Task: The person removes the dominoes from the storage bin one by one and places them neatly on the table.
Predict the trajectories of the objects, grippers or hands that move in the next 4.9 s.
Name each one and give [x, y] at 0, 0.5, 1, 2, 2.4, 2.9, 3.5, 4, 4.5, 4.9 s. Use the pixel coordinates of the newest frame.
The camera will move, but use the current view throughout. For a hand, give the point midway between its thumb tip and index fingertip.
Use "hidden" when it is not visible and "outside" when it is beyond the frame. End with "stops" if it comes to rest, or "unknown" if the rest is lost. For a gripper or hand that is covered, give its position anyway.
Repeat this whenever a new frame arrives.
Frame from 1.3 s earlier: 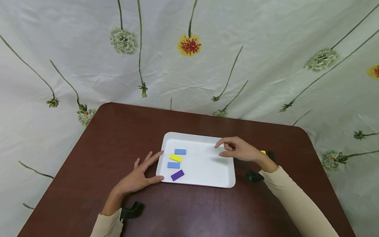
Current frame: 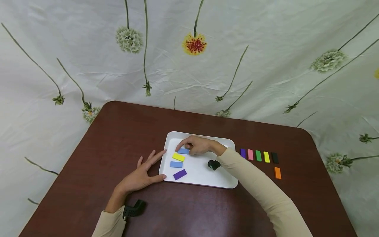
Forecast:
light blue domino: [184, 151] [184, 152] [197, 146] [268, 165] [270, 170] stops
yellow domino: [179, 157] [179, 157] [179, 157] [179, 157] [179, 157] [179, 157] [179, 157] [179, 157] [178, 158] [187, 153]
right hand: [176, 152] [176, 154] [189, 148] [258, 165] [260, 170] [260, 171] [245, 162] [194, 155] [171, 156] [181, 154]

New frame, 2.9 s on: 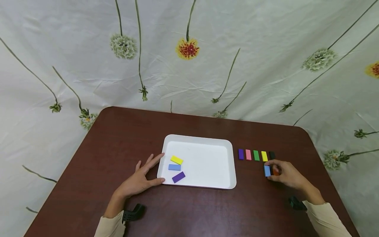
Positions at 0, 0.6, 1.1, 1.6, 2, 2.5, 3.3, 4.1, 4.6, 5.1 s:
yellow domino: [177, 160] [177, 160] [177, 160] [176, 160] [185, 156] [242, 158] [258, 168] stops
right hand: [258, 171] [243, 162] [191, 157] [169, 159] [179, 156] [234, 159] [251, 169] [202, 156] [171, 164] [170, 165]

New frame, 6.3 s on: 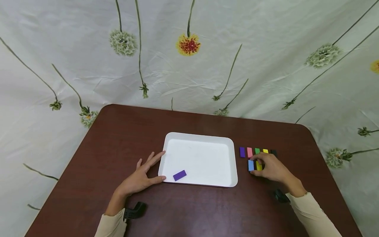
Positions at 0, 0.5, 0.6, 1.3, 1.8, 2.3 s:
purple domino: [179, 175] [179, 175] [179, 175] [179, 175] [179, 176] [195, 160]
right hand: [243, 167] [237, 166] [232, 164] [177, 167] [172, 176] [188, 162]

